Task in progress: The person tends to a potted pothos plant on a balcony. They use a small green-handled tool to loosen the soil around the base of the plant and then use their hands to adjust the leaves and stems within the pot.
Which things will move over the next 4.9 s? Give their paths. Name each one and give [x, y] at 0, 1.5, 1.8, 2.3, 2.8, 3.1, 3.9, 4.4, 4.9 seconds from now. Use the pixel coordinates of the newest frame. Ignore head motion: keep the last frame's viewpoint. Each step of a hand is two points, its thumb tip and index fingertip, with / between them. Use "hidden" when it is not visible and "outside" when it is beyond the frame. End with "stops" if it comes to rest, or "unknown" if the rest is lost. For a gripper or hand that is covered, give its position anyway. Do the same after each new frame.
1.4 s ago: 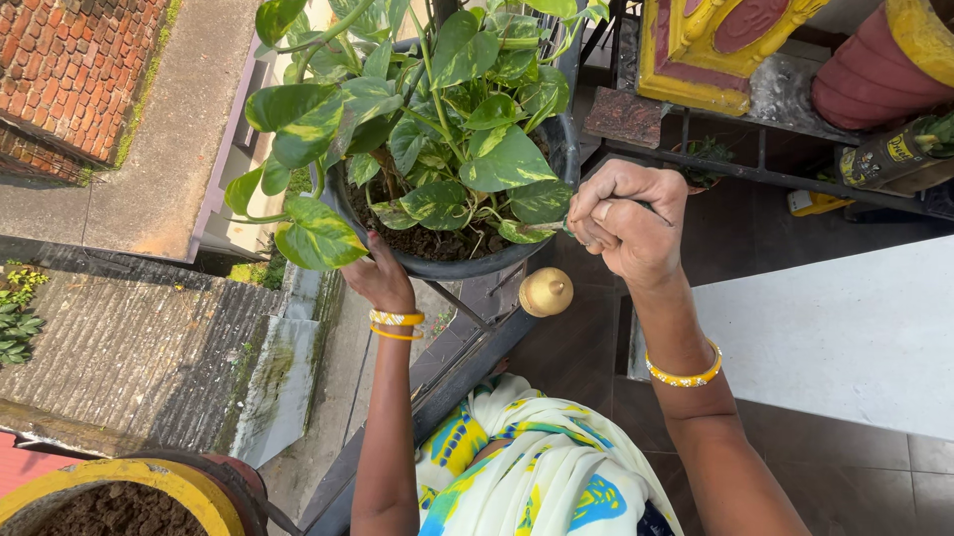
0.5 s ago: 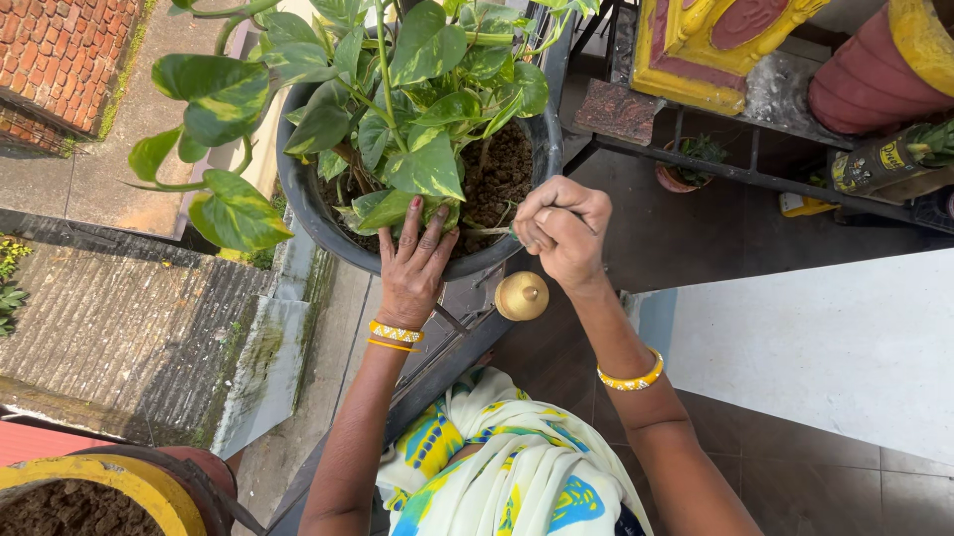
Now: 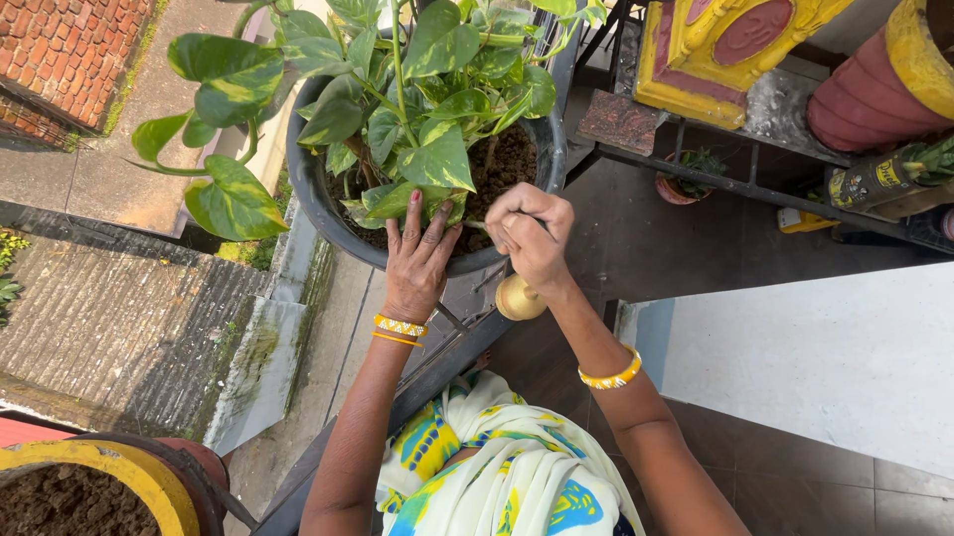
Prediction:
small green-handled digging tool: [486, 226] [389, 219] [399, 215] [400, 209] [402, 207] [408, 216] [411, 219] [404, 239] [413, 235]
left hand: [446, 240]/[456, 225] [341, 195]/[336, 193] [340, 197]/[334, 193] [339, 198]/[320, 194] [343, 196]/[337, 196] [340, 197]/[325, 197] [334, 201]/[331, 200] [330, 199]/[328, 197] [321, 195]/[324, 197]
right hand: [506, 209]/[492, 216] [412, 203]/[400, 215] [414, 207]/[403, 217] [408, 200]/[395, 212] [415, 203]/[403, 212] [419, 208]/[406, 216] [429, 215]/[416, 223] [411, 231]/[398, 238] [413, 249]/[429, 241]

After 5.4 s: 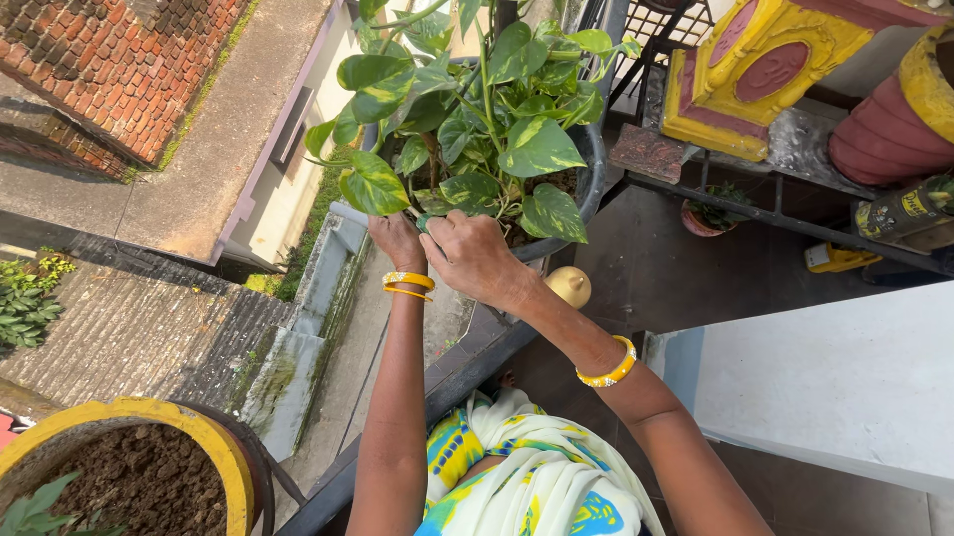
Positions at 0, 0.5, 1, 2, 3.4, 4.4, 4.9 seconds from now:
small green-handled digging tool: [422, 220] [423, 228] [422, 224] [426, 226] [421, 193] [435, 195] [429, 190]
left hand: [386, 198]/[394, 197] [391, 202]/[398, 203] [394, 206]/[391, 203] [384, 196]/[391, 199] [408, 201]/[407, 199] [397, 204]/[401, 201] [407, 211]/[410, 204]
right hand: [422, 239]/[437, 237] [434, 250]/[437, 234] [427, 242]/[439, 236] [423, 250]/[433, 246] [422, 201]/[430, 201] [435, 207]/[445, 206] [434, 206]/[444, 203]

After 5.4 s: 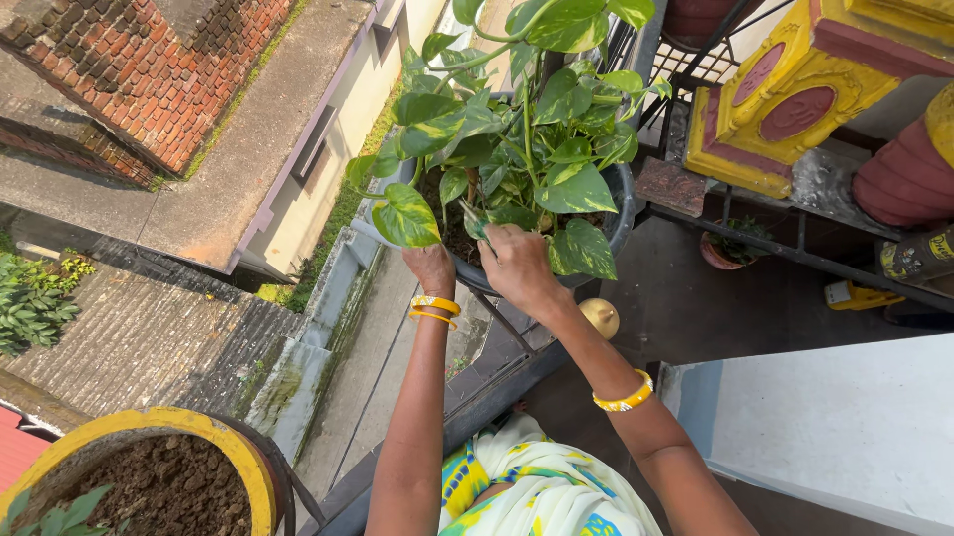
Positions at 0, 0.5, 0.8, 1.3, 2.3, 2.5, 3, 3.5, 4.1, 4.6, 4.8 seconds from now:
small green-handled digging tool: [479, 226] [472, 245] [475, 234] [480, 250] [476, 242] [489, 250] [481, 242] [478, 241] [479, 245] [482, 242] [464, 244]
left hand: [432, 235]/[434, 222] [434, 234]/[438, 223] [434, 235]/[436, 224] [430, 223]/[434, 223] [432, 227]/[435, 221] [419, 223]/[422, 224] [427, 229]/[429, 226] [426, 215]/[396, 196] [429, 222]/[400, 204] [427, 228]/[427, 217] [438, 227]/[435, 225]
right hand: [480, 242]/[488, 233] [477, 264]/[480, 249] [479, 251]/[487, 242] [480, 264]/[488, 256] [486, 260]/[495, 257] [487, 262]/[497, 257] [486, 258]/[494, 250] [481, 258]/[490, 250] [486, 262]/[496, 254] [481, 259]/[487, 249] [472, 252]/[480, 245]

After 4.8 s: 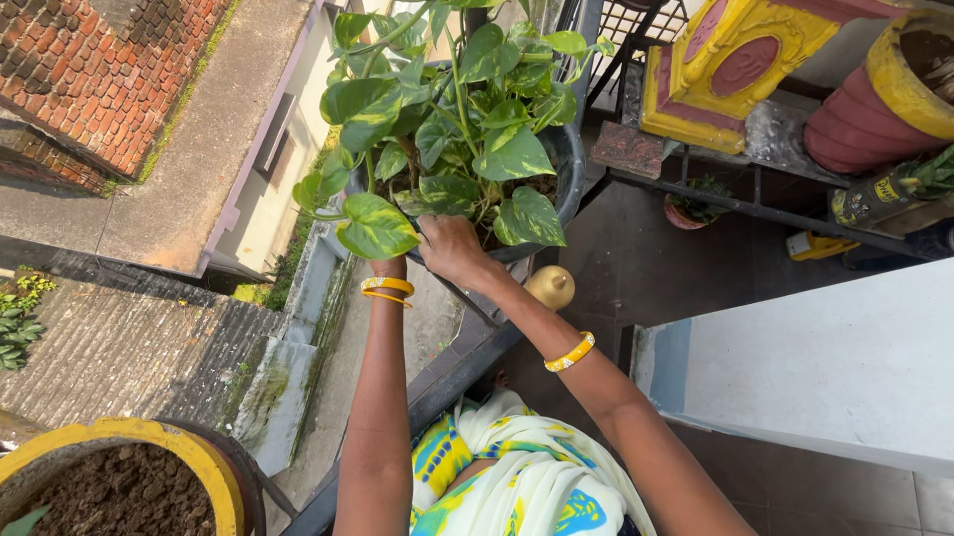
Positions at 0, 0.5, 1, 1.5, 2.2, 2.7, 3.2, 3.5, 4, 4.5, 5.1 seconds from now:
small green-handled digging tool: [419, 234] [427, 233] [427, 227] [403, 196] hidden hidden hidden hidden [405, 212] [409, 214] [417, 220]
left hand: [398, 220]/[396, 218] [385, 224]/[383, 215] [393, 220]/[392, 209] [391, 201]/[382, 195] [390, 202]/[382, 198] [385, 205]/[388, 203] stops
right hand: [428, 242]/[435, 234] [430, 249]/[433, 234] [431, 249]/[439, 245] [418, 212]/[421, 212] [409, 208]/[415, 203] [410, 218]/[409, 215] [408, 216]/[411, 213] [415, 213]/[414, 210] [426, 229]/[430, 225] [421, 221]/[426, 219] [418, 224]/[421, 222]

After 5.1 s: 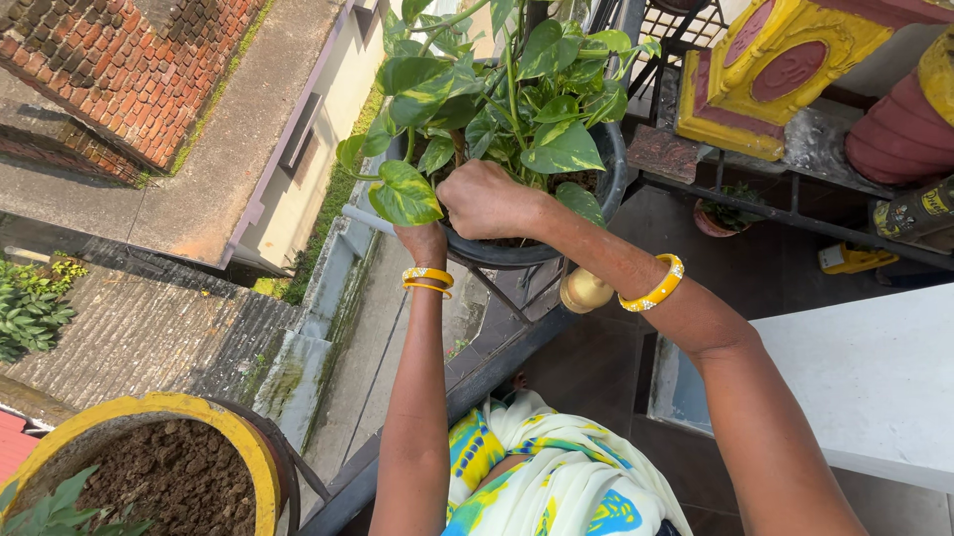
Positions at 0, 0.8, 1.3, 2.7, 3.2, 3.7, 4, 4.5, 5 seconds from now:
small green-handled digging tool: [463, 206] [472, 214] [467, 216] [484, 231] [493, 228] [495, 231] [522, 233] [524, 246] [510, 243]
left hand: [426, 199]/[423, 193] [424, 207]/[421, 199] [422, 209]/[421, 205] [402, 210]/[397, 202] [404, 203]/[407, 196] [393, 198]/[397, 209] [397, 202]/[402, 214] [414, 204]/[397, 192] [415, 207]/[381, 185]
right hand: [465, 210]/[467, 207] [477, 229]/[487, 223] [477, 239]/[485, 234] [497, 249]/[506, 245] [499, 244]/[504, 237] [515, 254]/[522, 250] [537, 250]/[544, 242] [534, 258]/[543, 252] [524, 257]/[534, 251]

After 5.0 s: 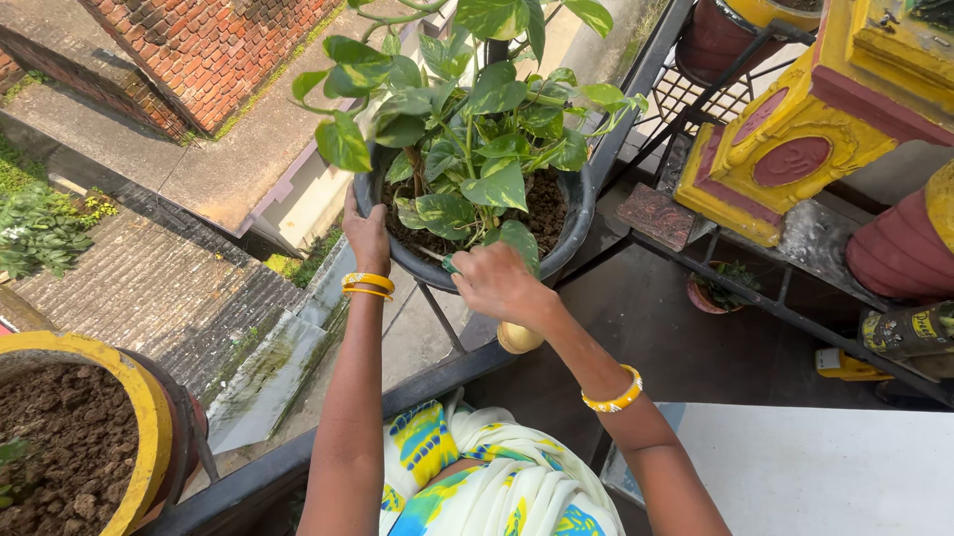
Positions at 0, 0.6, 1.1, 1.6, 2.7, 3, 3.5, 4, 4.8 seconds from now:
small green-handled digging tool: [447, 262] [448, 261] [429, 247] [445, 262] [448, 245] [446, 248] [445, 265] [449, 271] [448, 261]
left hand: [380, 207]/[355, 179] [378, 202]/[368, 187] [377, 202]/[372, 192] [376, 200]/[362, 191] [377, 201]/[358, 182] [374, 202]/[356, 181] [375, 199]/[364, 181] [375, 205]/[361, 182] [373, 201]/[371, 204]
right hand: [458, 280]/[470, 276] [450, 268]/[454, 256] [441, 265]/[454, 263] [452, 277]/[462, 271] [447, 266]/[458, 263] [454, 273]/[465, 270] [445, 286]/[455, 281] [455, 295]/[466, 295] [444, 275]/[454, 274]

